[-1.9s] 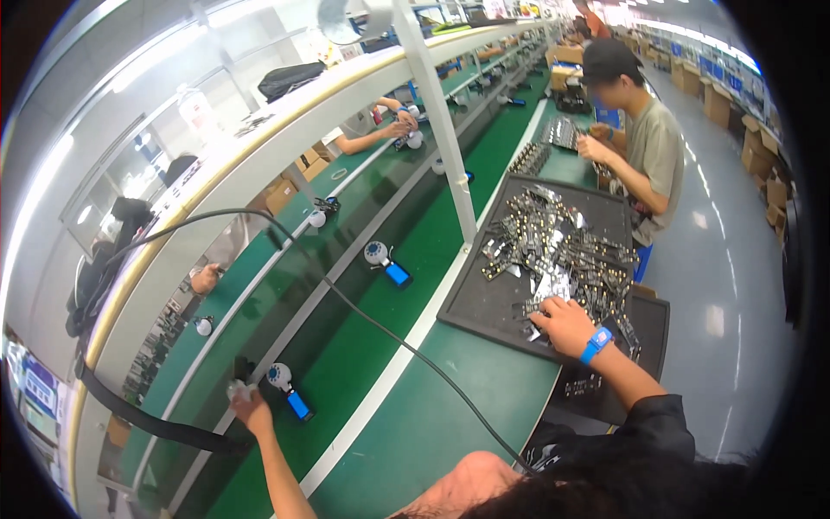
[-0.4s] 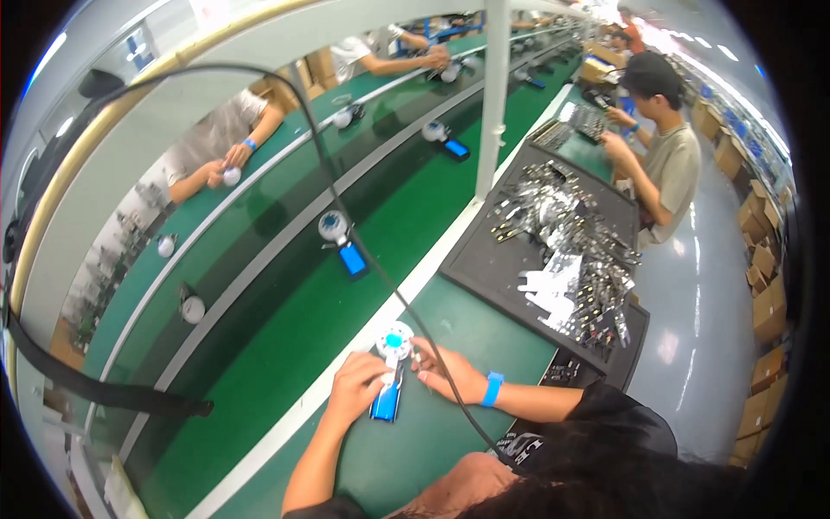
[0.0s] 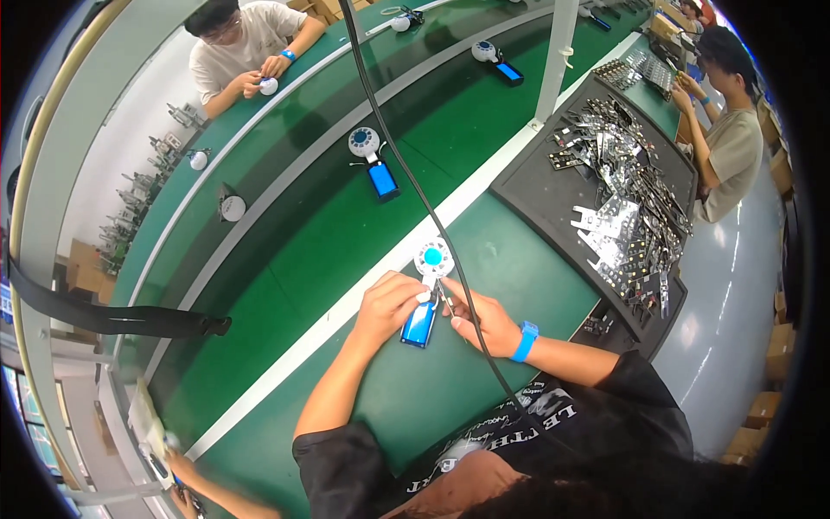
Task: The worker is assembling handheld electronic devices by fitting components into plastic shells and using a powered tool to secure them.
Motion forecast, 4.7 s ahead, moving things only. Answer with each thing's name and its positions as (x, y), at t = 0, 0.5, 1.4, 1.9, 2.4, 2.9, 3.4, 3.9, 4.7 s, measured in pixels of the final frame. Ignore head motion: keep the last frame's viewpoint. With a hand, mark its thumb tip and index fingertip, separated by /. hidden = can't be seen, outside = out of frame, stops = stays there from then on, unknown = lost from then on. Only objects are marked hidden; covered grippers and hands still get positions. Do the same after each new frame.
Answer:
handheld device with white round head and blue battery: (427, 291) (435, 299) (441, 305) (441, 307) (441, 309) (441, 306) (445, 307) (448, 309) (332, 235)
small black and white circuit board: (444, 296) (450, 301) (464, 314) (462, 322) (466, 323) (469, 321) (470, 321) (474, 326) (356, 235)
left hand: (421, 299)/(423, 291) (437, 306)/(436, 296) (448, 315)/(448, 310) (453, 320)/(451, 315) (450, 323)/(450, 317) (451, 323)/(451, 316) (456, 324)/(453, 316) (457, 326)/(454, 318) (330, 226)/(324, 227)
right hand: (455, 324)/(444, 278) (458, 322)/(445, 285) (472, 328)/(454, 296) (475, 331)/(453, 304) (477, 334)/(455, 304) (477, 331)/(459, 299) (477, 335)/(454, 308) (483, 336)/(457, 307) (595, 232)/(593, 202)

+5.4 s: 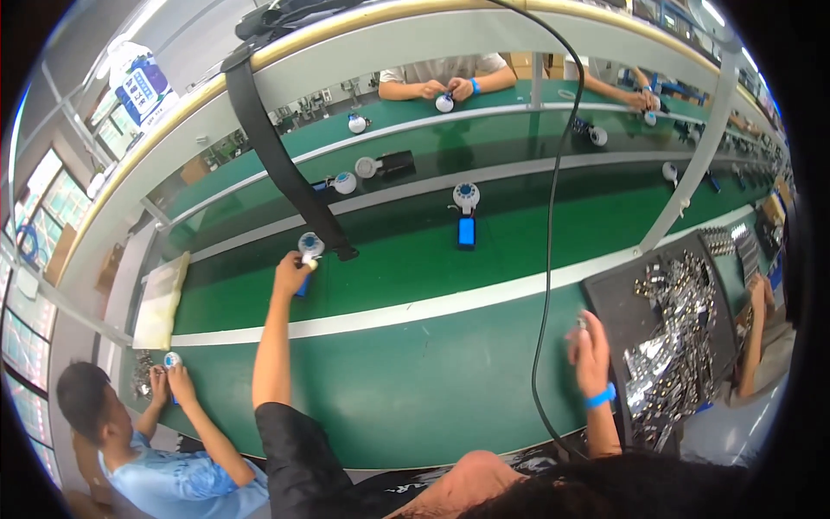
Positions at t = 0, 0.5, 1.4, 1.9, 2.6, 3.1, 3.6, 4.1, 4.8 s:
handheld device with white round head and blue battery: (307, 262) (500, 331) (515, 338) (509, 342) (465, 287) (365, 167) stops
handheld device with white round head and blue battery: (466, 214) (466, 214) (466, 214) (466, 214) (466, 214) (466, 214) (466, 214) (297, 267) (519, 330)
small black and white circuit board: (581, 330) (516, 349) (499, 361) (501, 360) (482, 295) hidden hidden hidden hidden
small black and white circuit board: hidden hidden hidden hidden hidden hidden (666, 344) (648, 349) (638, 324)
left hand: (312, 263)/(305, 258) (475, 346)/(483, 333) (486, 359)/(486, 355) (490, 364)/(490, 359) (453, 271)/(448, 268) (370, 217)/(365, 209) (430, 276)/(430, 263) (326, 262)/(306, 255) (476, 348)/(477, 318)
right hand: (582, 333)/(580, 315) (518, 360)/(515, 338) (507, 372)/(503, 346) (504, 374)/(503, 348) (521, 368)/(520, 336) (509, 377)/(509, 346) (651, 369)/(643, 348) (657, 350)/(655, 341) (639, 349)/(645, 320)

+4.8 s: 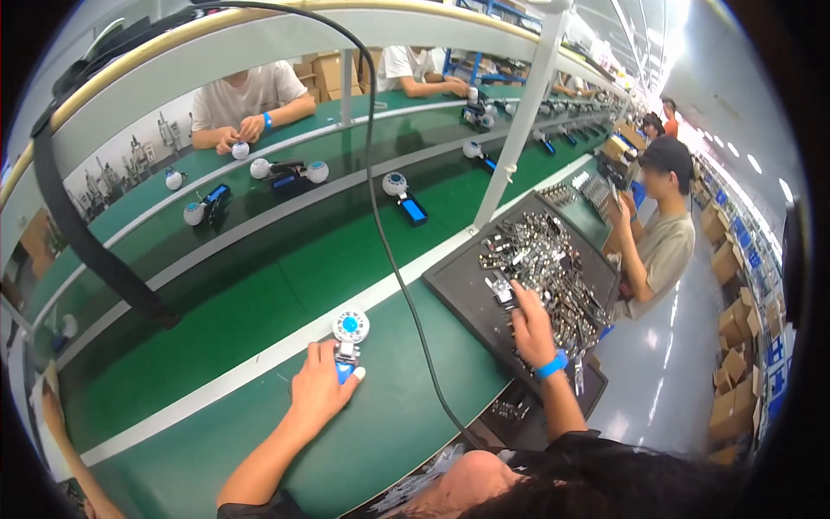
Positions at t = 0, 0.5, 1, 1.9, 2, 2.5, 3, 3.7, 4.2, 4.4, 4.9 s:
handheld device with white round head and blue battery: (348, 348) (333, 332) (330, 340) (332, 364) (332, 364) (334, 368) (345, 368) (382, 348) (379, 344) (385, 344) (285, 245)
small black and white circuit board: (502, 291) (404, 363) (394, 361) (381, 372) (379, 371) (380, 373) (379, 374) (386, 383) (384, 389) (388, 387) (291, 227)
left hand: (344, 372)/(332, 342) (352, 366)/(360, 353) (357, 367)/(360, 357) (363, 378)/(361, 373) (363, 378)/(361, 374) (365, 379)/(362, 378) (370, 383)/(367, 378) (379, 389)/(370, 385) (376, 390)/(370, 380) (376, 395)/(371, 381) (269, 238)/(258, 242)
right hand: (513, 312)/(508, 285) (402, 360)/(388, 342) (394, 365)/(382, 342) (388, 383)/(372, 361) (387, 383)/(372, 360) (387, 384)/(372, 363) (388, 384)/(374, 370) (395, 389)/(376, 377) (391, 391)/(377, 387) (393, 392)/(377, 385) (503, 307)/(499, 279)

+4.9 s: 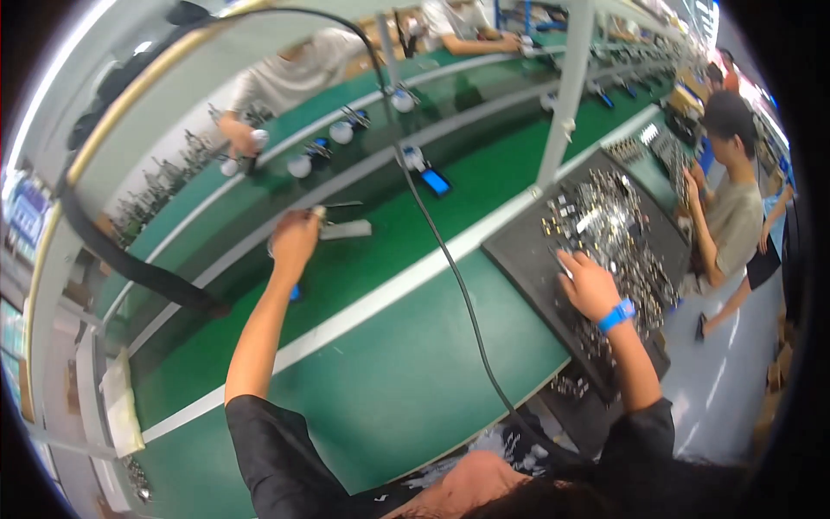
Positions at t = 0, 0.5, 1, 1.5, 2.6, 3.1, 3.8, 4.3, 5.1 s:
handheld device with white round head and blue battery: (324, 231) (282, 174) stops
handheld device with white round head and blue battery: (290, 275) (272, 275) (399, 333) (406, 343) (348, 359) (368, 372) (206, 241) stops
handheld device with white round head and blue battery: (424, 170) (424, 170) (424, 170) (424, 170) (424, 170) (424, 170) (424, 170) (357, 316) (360, 353)
small black and white circuit board: (562, 261) (563, 258) (467, 318) (435, 333) (424, 354) (423, 377) hidden hidden hidden
small black and white circuit board: hidden hidden hidden hidden hidden hidden (582, 305) (482, 318) (433, 329)
left hand: (319, 219)/(309, 223) (274, 269)/(264, 269) (393, 334)/(385, 313) (402, 340)/(405, 330) (411, 356)/(405, 351) (401, 349)/(404, 318) (287, 246)/(279, 248) (357, 294)/(356, 285) (399, 354)/(389, 339)
right hand: (559, 281)/(556, 251) (567, 271)/(567, 245) (476, 340)/(468, 305) (436, 353)/(431, 310) (440, 373)/(419, 340) (448, 384)/(425, 355) (589, 318)/(587, 297) (487, 314)/(474, 293) (433, 321)/(424, 303)

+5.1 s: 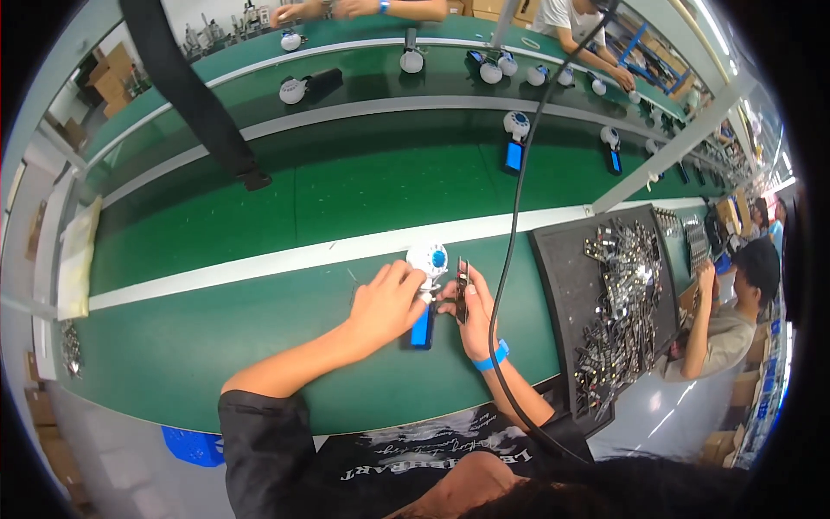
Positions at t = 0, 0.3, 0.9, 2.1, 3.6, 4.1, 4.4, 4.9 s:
handheld device with white round head and blue battery: (424, 295) (437, 281) (419, 285) (403, 306) (421, 51) stops
handheld device with white round head and blue battery: (515, 140) (515, 140) (515, 140) (515, 140) (515, 140) (449, 249) (472, 273) (490, 299)
small black and white circuit board: (462, 291) (453, 279) (448, 289) (446, 297) hidden hidden hidden hidden
small black and white circuit board: hidden hidden hidden hidden (615, 277) (489, 328) (492, 318) (437, 293)
left hand: (421, 303)/(417, 282) (415, 295)/(425, 283) (419, 297)/(421, 288) (427, 302)/(429, 295) (325, 134)/(317, 137) (398, 227)/(394, 224) (394, 251)/(397, 243) (414, 283)/(416, 278)
right hand: (468, 283)/(461, 261) (457, 293)/(452, 266) (450, 302)/(449, 270) (448, 307)/(438, 283) (606, 300)/(610, 290) (517, 334)/(509, 319) (496, 335)/(500, 314) (445, 301)/(445, 273)

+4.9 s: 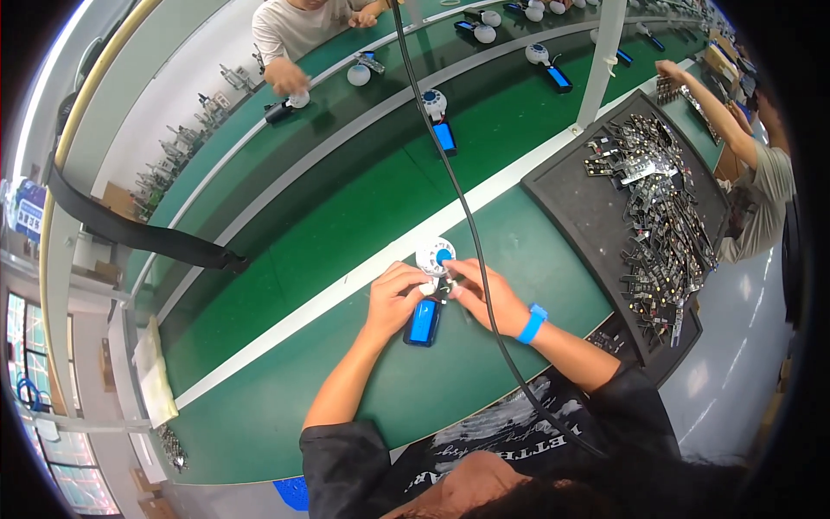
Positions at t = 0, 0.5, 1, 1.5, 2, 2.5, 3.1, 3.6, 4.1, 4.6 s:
handheld device with white round head and blue battery: (429, 291) (432, 271) (472, 278) (388, 214) (347, 88) (347, 88) (347, 88) (347, 88) (347, 88) hidden
handheld device with white round head and blue battery: (438, 121) (438, 121) (438, 121) (438, 121) (375, 165) (487, 259) (471, 286) (470, 289) (473, 290) (435, 203)
small black and white circuit board: (449, 285) (446, 283) (450, 296) (332, 225) hidden hidden hidden hidden hidden hidden
small black and white circuit board: hidden hidden hidden hidden (630, 218) (525, 250) (483, 283) (479, 289) (474, 292) (384, 208)
left hand: (427, 285)/(426, 279) (435, 293)/(433, 289) (437, 305)/(433, 298) (305, 220)/(303, 224) (345, 164)/(340, 171) (430, 248)/(431, 240) (457, 285)/(460, 278) (464, 294)/(463, 288) (460, 300)/(455, 294) (346, 206)/(350, 206)
right hand: (459, 290)/(449, 264) (456, 295)/(442, 273) (460, 304)/(444, 293) (593, 284)/(591, 258) (622, 250)/(624, 238) (539, 248)/(527, 232) (488, 281)/(480, 252) (480, 298)/(470, 269) (479, 300)/(464, 276) (607, 283)/(609, 253)

